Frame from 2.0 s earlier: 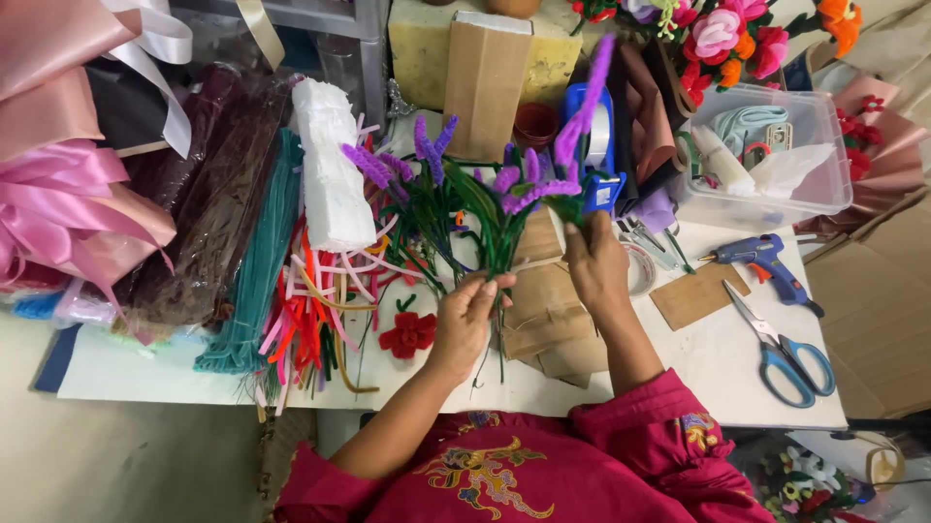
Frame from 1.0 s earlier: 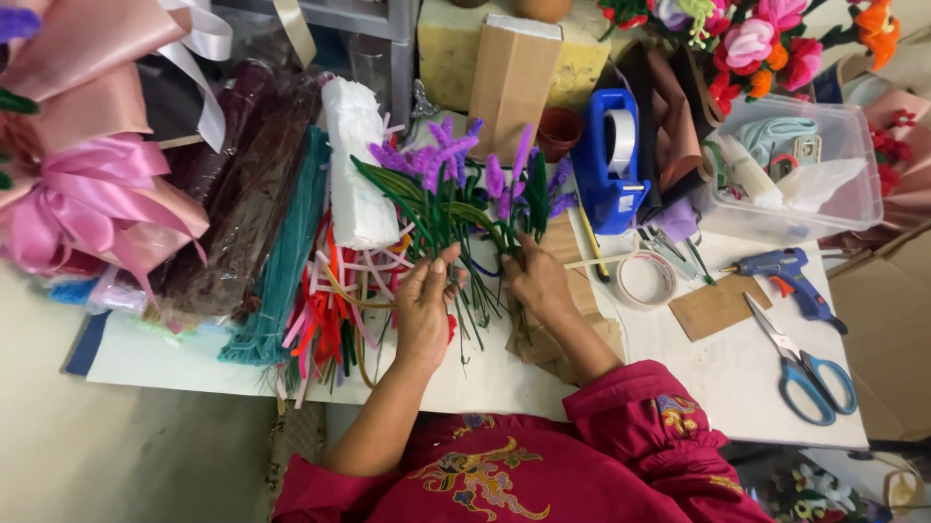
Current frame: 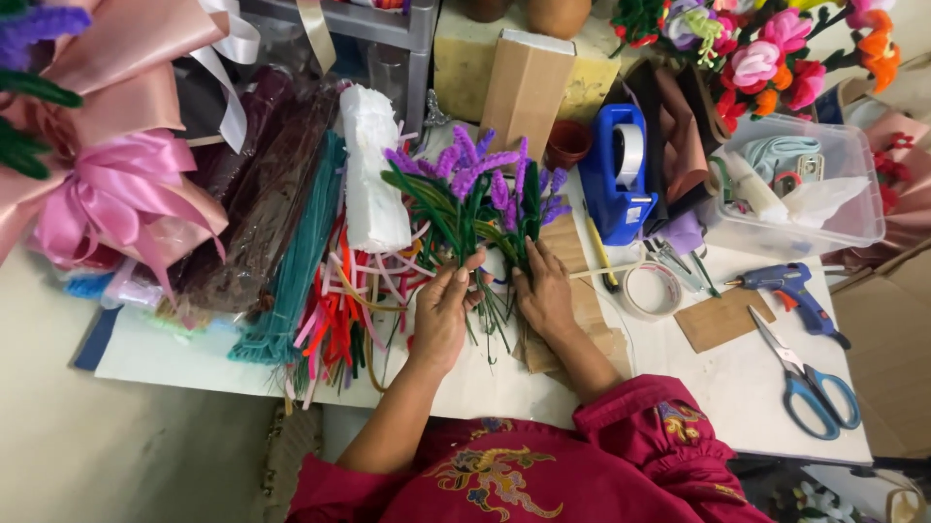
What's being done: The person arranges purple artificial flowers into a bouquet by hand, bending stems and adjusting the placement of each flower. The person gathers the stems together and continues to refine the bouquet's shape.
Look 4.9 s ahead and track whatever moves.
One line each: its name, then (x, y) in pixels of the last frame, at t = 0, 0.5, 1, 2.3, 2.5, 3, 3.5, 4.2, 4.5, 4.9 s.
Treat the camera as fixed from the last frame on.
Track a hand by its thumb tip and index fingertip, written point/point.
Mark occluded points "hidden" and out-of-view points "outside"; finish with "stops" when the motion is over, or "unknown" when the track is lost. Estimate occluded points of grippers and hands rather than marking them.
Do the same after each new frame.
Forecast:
red pipe-cleaner flower: (462, 331) (462, 331) hidden (514, 253) (585, 192) (580, 157) (550, 157) (567, 130) (576, 120) (576, 120)
bunch of purple lavender stems: (460, 215) (475, 215) (493, 188) (405, 48) (470, 83) (482, 108) (471, 120) (481, 125) (488, 134) (480, 143)
left hand: (465, 271)/(480, 254) (474, 271)/(487, 252) (501, 243)/(511, 232) (441, 137)/(439, 105) (497, 155)/(502, 131) (496, 170)/(500, 152) (479, 177)/(486, 160) (493, 185)/(500, 167) (499, 192)/(506, 175) (478, 183)/(484, 176)
right hand: (514, 271)/(526, 237) (520, 264)/(529, 230) (542, 244)/(551, 217) (512, 275)/(501, 257) (595, 205)/(599, 189) (590, 92)/(595, 94) (559, 160)/(567, 146) (569, 125)/(575, 124) (573, 105)/(582, 91) (577, 127)/(568, 108)

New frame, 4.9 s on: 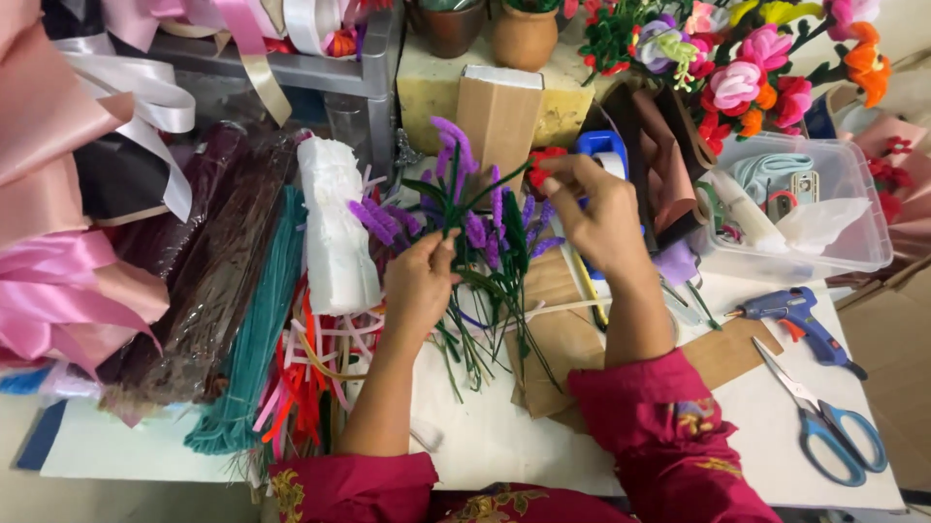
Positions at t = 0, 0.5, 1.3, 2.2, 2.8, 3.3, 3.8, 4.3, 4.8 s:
purple lavender stem with green leaves: hidden (534, 145) (533, 149) (558, 172) (532, 180) (553, 195) (562, 191) stops
left hand: (450, 244)/(458, 234) (512, 210)/(525, 249) (519, 213)/(546, 222) (556, 220)/(564, 222) (574, 216)/(577, 236) (551, 251)/(544, 273) (557, 249)/(558, 267) (541, 241)/(561, 254) (537, 244)/(542, 238)
right hand: (550, 184)/(539, 164) (588, 174)/(576, 151) (560, 199)/(554, 197) (588, 194)/(584, 199) (578, 199)/(576, 201) (575, 246)/(568, 224) (579, 231)/(574, 226) (567, 231)/(566, 229) (551, 238)/(552, 225)

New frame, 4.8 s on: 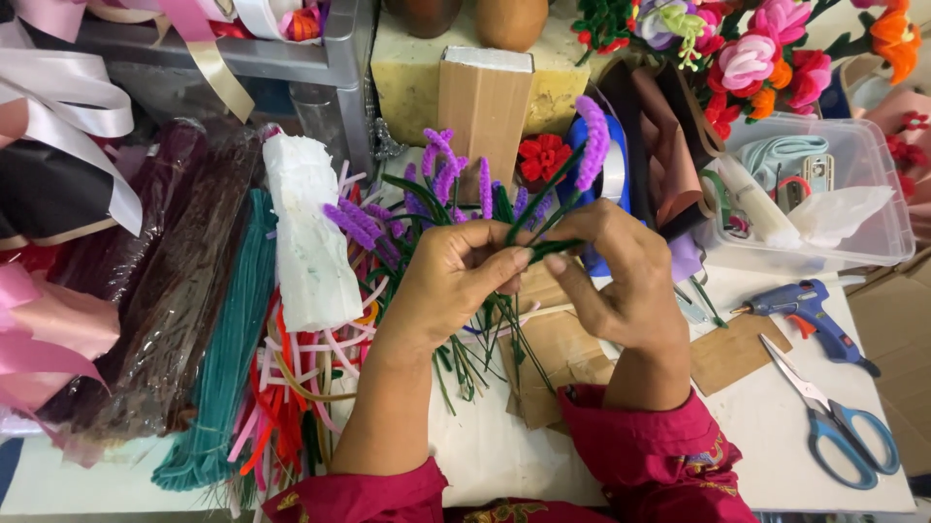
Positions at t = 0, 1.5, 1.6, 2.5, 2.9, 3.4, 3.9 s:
purple lavender stem with green leaves: (550, 192) (573, 213) (579, 214) (601, 239) (587, 231) (590, 229) (587, 223)
left hand: (528, 256)/(533, 248) (533, 253)/(534, 253) (534, 252)/(535, 250) (553, 258)/(551, 265) (542, 254)/(540, 261) (549, 256)/(548, 253) (542, 246)/(543, 252)
right hand: (542, 253)/(544, 238) (585, 240)/(574, 275) (591, 248)/(590, 284) (584, 249)/(576, 265) (571, 245)/(555, 239) (580, 248)/(567, 263) (593, 227)/(585, 254)

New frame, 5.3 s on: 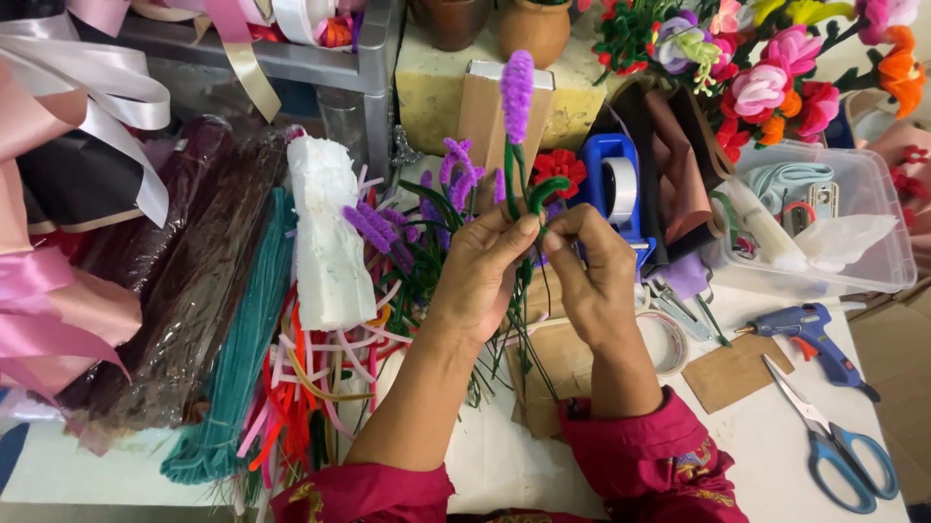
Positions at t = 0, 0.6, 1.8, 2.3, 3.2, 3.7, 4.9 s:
purple lavender stem with green leaves: (519, 177) (525, 184) (524, 184) (525, 188) (535, 198) (536, 211) (509, 215)
left hand: (538, 217)/(545, 212) (552, 222)/(556, 223) (524, 223)/(492, 197) (549, 231)/(543, 223) (539, 237)/(543, 228) (545, 246)/(549, 233) (553, 232)/(534, 219)
right hand: (547, 234)/(548, 240) (562, 222)/(555, 231) (564, 221)/(554, 222) (568, 222)/(562, 226) (568, 220)/(563, 222) (566, 228)/(559, 229) (565, 230)/(555, 236)

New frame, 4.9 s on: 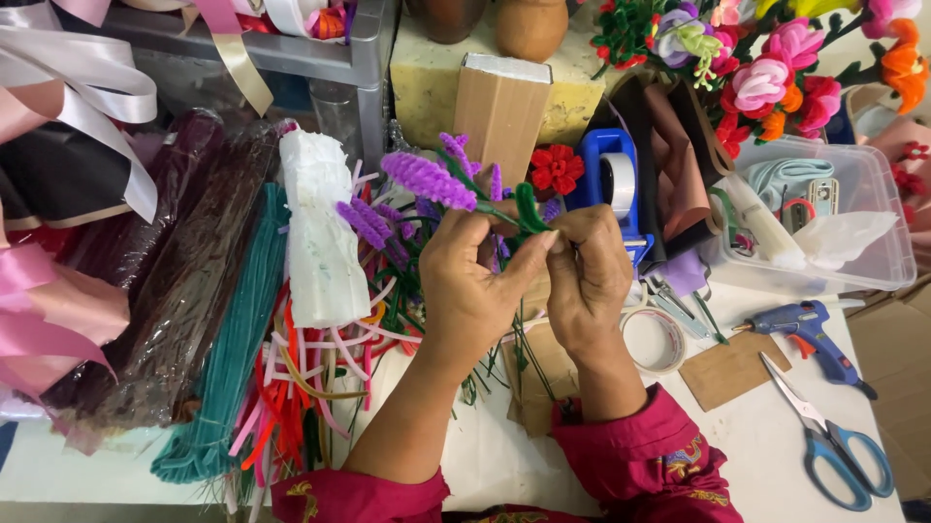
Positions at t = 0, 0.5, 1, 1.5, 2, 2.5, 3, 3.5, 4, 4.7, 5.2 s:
purple lavender stem with green leaves: (500, 215) (502, 222) (520, 233) (534, 241) (550, 198) (558, 185) (552, 180) (543, 187) (532, 194) (514, 174) (509, 173)
left hand: (544, 232)/(525, 220) (550, 232)/(549, 242) (563, 228)/(552, 251) (554, 239)/(552, 268) (513, 235)/(516, 211) (520, 228)/(525, 224) (523, 219)/(532, 215) (530, 245)/(545, 218) (535, 238)/(534, 219) (538, 219)/(535, 197) (530, 212)/(526, 194)
right hand: (557, 230)/(547, 236) (544, 243)/(546, 241) (560, 242)/(554, 249) (552, 273)/(544, 258) (579, 231)/(556, 233) (579, 223)/(565, 225) (570, 221)/(561, 227) (561, 230)/(548, 236) (551, 232)/(540, 241) (534, 252)/(528, 202) (554, 224)/(540, 224)

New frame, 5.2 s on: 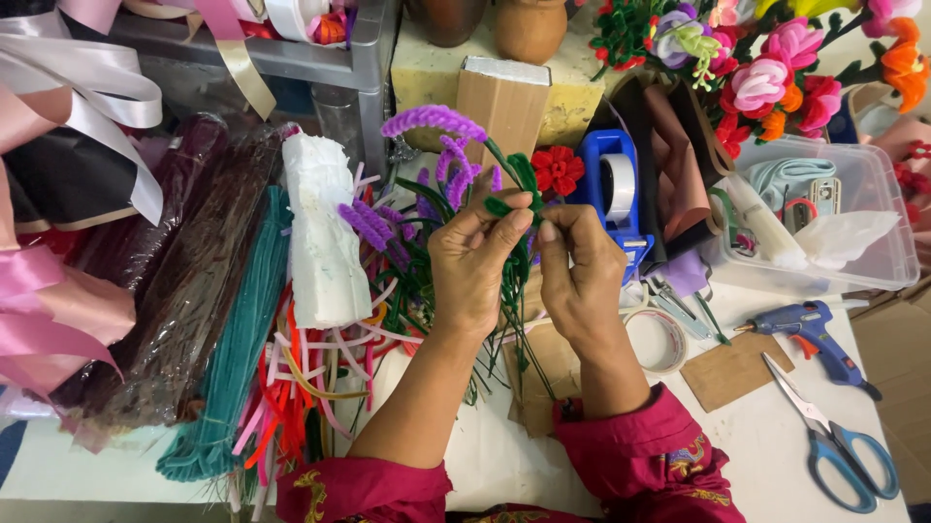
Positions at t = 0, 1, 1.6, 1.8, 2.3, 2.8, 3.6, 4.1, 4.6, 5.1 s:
purple lavender stem with green leaves: (509, 171) (459, 161) (464, 161) (472, 168) (516, 167) (497, 179) (502, 182) (487, 206) (521, 162) (523, 172)
left hand: (530, 209)/(526, 191) (479, 194)/(472, 183) (487, 193)/(479, 181) (496, 199)/(488, 187) (515, 209)/(509, 195) (524, 212)/(509, 194) (521, 222)/(510, 203) (516, 253)/(514, 222) (528, 221)/(520, 220) (512, 226)/(524, 207)
right hand: (554, 222)/(540, 222) (539, 234)/(529, 233) (526, 234)/(508, 214) (530, 231)/(516, 212) (542, 267)/(525, 245) (521, 239)/(531, 251) (525, 249)/(518, 282) (528, 264)/(500, 287) (545, 241)/(518, 247) (564, 249)/(534, 269)

